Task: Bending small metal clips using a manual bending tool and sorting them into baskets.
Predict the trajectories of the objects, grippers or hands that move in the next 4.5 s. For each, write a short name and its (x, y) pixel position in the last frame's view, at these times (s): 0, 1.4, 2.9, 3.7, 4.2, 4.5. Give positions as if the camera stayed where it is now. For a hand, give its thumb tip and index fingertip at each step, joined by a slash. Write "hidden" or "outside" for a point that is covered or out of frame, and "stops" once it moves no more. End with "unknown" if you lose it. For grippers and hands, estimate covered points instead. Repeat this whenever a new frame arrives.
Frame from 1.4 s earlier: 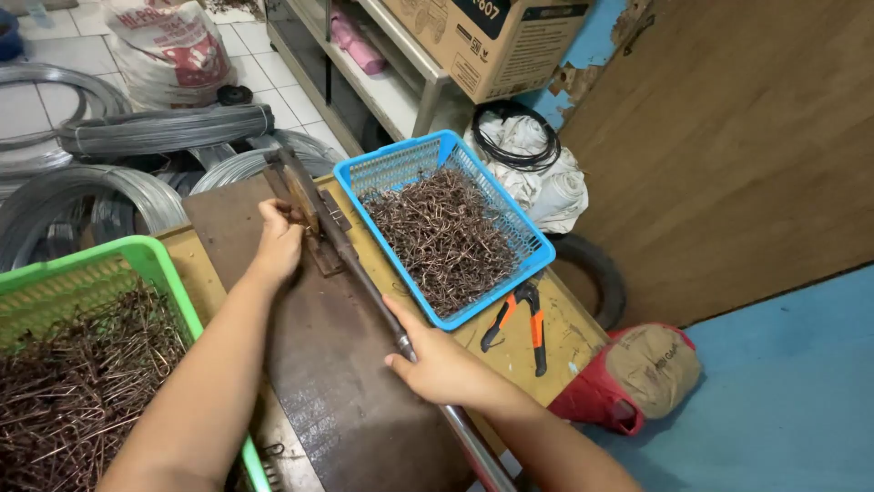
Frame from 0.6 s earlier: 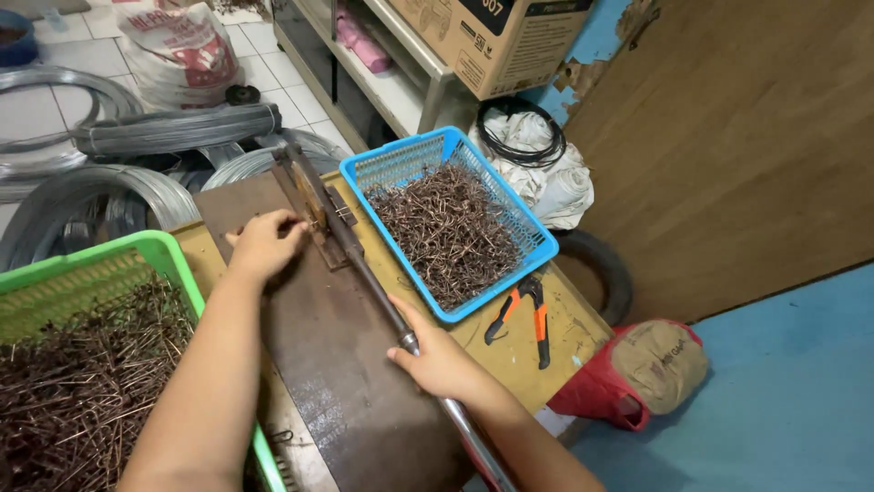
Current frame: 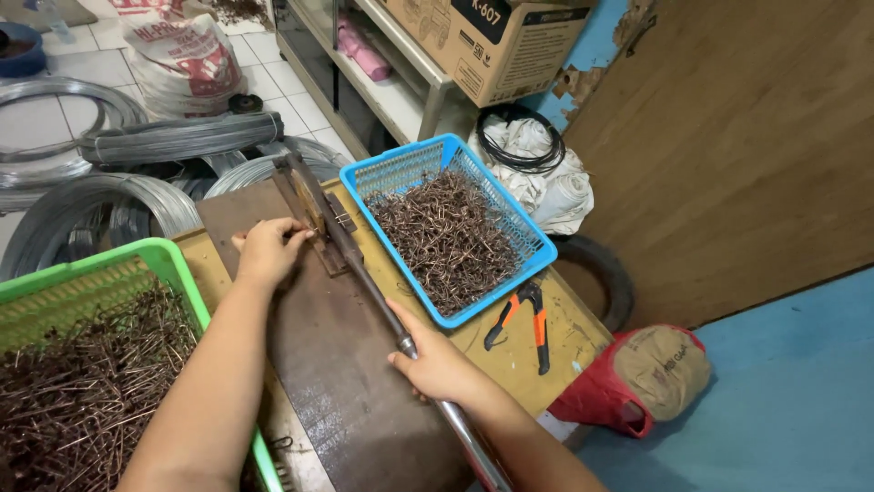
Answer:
long steel bending tool lever: (399, 333) (398, 324) (388, 313) (390, 314) (396, 321) (397, 325)
small copper-colored wire clip: (313, 232) (330, 224) stops
left hand: (308, 232)/(308, 231) (446, 286)/(437, 250) (444, 289)/(446, 247) (441, 286)/(446, 237) (439, 275)/(434, 234) (288, 222)/(274, 208)
right hand: (388, 357)/(381, 300) (379, 364)/(395, 318) (403, 355)/(391, 338) (402, 351)/(393, 325) (400, 350)/(395, 317) (399, 348)/(400, 336)

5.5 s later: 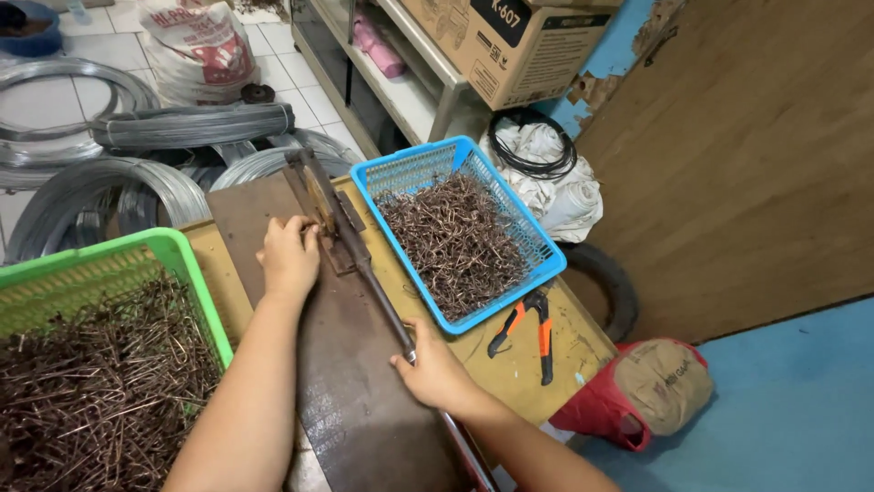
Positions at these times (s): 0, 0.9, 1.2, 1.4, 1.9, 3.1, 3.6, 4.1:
long steel bending tool lever: (399, 329) (417, 324) (417, 324) (417, 324) (404, 331) stops
small copper-colored wire clip: (318, 228) (320, 235) (323, 250) (325, 263) (236, 236) hidden hidden hidden
left hand: (312, 227)/(313, 225) (314, 233)/(315, 231) (316, 248)/(317, 247) (317, 268)/(316, 265) (237, 235)/(226, 245) (215, 368)/(195, 336) (203, 368)/(178, 336) (208, 363)/(166, 349)
right hand: (390, 360)/(404, 320) (400, 342)/(411, 286) (401, 344)/(411, 283) (400, 344)/(410, 284) (396, 348)/(412, 308) (397, 354)/(397, 304) (397, 361)/(395, 302) (400, 362)/(398, 302)

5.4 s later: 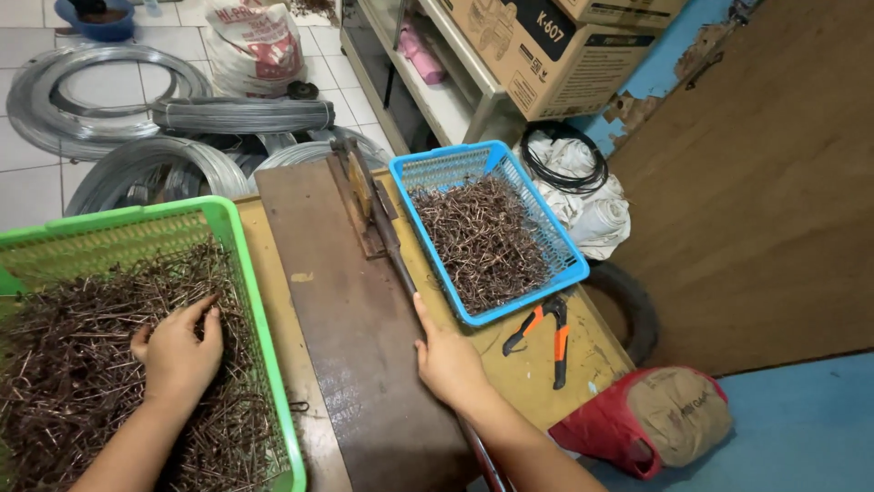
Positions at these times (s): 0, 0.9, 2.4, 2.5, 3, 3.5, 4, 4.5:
long steel bending tool lever: (415, 305) (450, 292) (435, 307) stops
small copper-colored wire clip: hidden (315, 219) (357, 208) (359, 209) (360, 207) (360, 208) (374, 203) (390, 197)
left hand: (214, 313)/(216, 299) (307, 229)/(307, 221) (349, 205)/(353, 216) (351, 207)/(355, 212) (351, 207)/(357, 209) (352, 209)/(357, 213) (401, 210)/(398, 184) (472, 277)/(483, 239)
right hand: (418, 344)/(418, 291) (441, 313)/(437, 259) (424, 323)/(429, 279) (426, 325)/(430, 278) (420, 327)/(427, 282) (419, 326)/(427, 282) (421, 326)/(429, 283) (409, 329)/(428, 321)

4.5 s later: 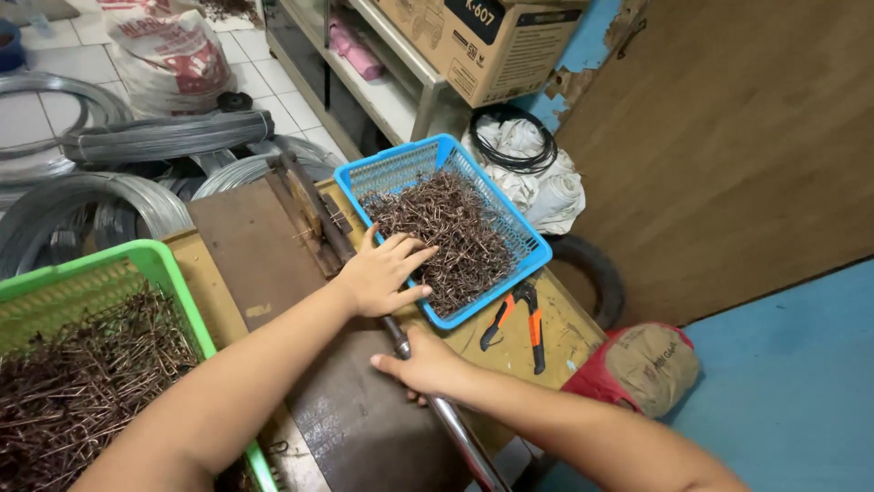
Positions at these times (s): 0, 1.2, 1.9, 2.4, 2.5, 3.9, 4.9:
long steel bending tool lever: (395, 332) (384, 318) (384, 316) (391, 329) (391, 326) (388, 333) (389, 338)
small copper-colored wire clip: (330, 219) hidden hidden hidden hidden (297, 232) (296, 232)
left hand: (432, 290)/(437, 247) (438, 310)/(444, 257) (434, 300)/(439, 249) (310, 226)/(306, 213) (284, 219)/(271, 215) (293, 230)/(288, 237) (290, 231)/(291, 234)
right hand: (373, 358)/(393, 343) (379, 362)/(393, 352) (381, 352)/(390, 333) (380, 353)/(398, 355) (377, 354)/(393, 343) (375, 353)/(399, 354) (376, 366)/(392, 313)

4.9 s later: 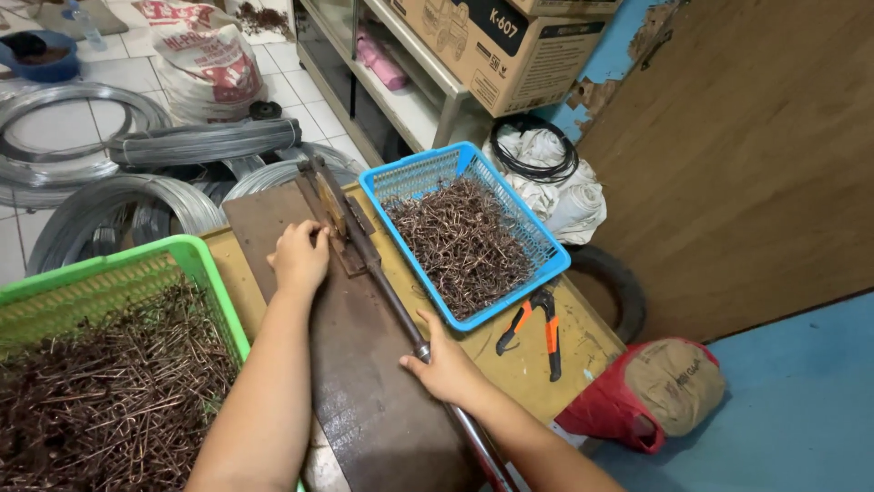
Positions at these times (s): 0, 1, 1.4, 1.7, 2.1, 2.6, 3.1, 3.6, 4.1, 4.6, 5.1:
long steel bending tool lever: (414, 333) (433, 312) (417, 325) stops
small copper-colored wire clip: (329, 230) (330, 255) (299, 241) (284, 206) hidden hidden hidden hidden hidden hidden hidden
left hand: (323, 229)/(323, 232) (318, 255)/(319, 253) (292, 239)/(293, 240) (286, 204)/(284, 208) (337, 160)/(337, 141) (266, 275)/(256, 248) (225, 390)/(199, 363) (228, 393)/(212, 387) (243, 400)/(237, 370) (204, 396)/(216, 378) (221, 337)/(223, 322)
right hand: (401, 359)/(417, 310) (417, 339)/(419, 273) (407, 340)/(418, 311) (406, 339)/(419, 317) (410, 340)/(419, 318) (409, 345)/(416, 300) (409, 347)/(406, 300) (409, 348)/(406, 301) (410, 347)/(407, 300) (410, 347)/(407, 300) (410, 361)/(412, 300)

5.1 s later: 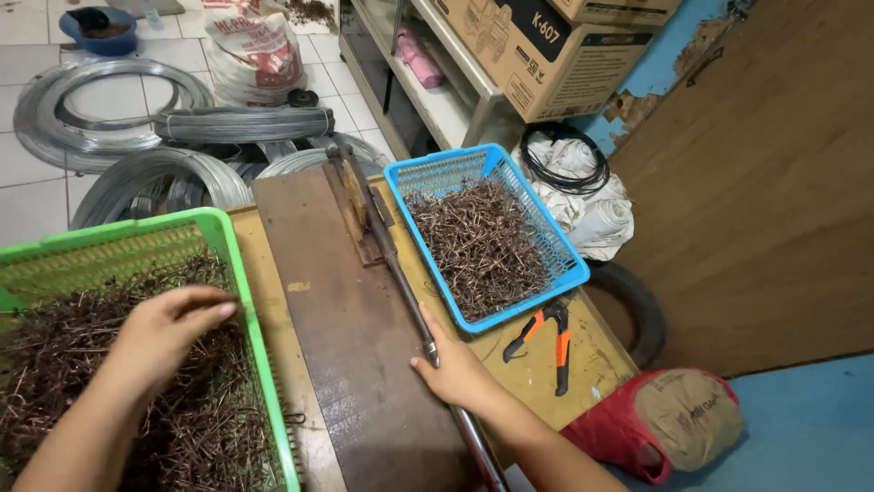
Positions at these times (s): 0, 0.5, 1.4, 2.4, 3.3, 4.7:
long steel bending tool lever: (421, 325) (439, 305) (438, 312) (430, 321) (425, 327) (422, 316)
small copper-colored wire clip: (236, 302) (311, 232) (323, 234) (354, 221) (381, 208) hidden
left hand: (227, 315)/(231, 300) (305, 226)/(298, 222) (319, 224)/(309, 226) (350, 221)/(347, 214) (468, 271)/(475, 226) (480, 296)/(483, 251)
right hand: (411, 361)/(420, 299) (425, 325)/(425, 272) (425, 335)/(423, 277) (420, 345)/(420, 290) (417, 349)/(418, 303) (414, 349)/(424, 320)

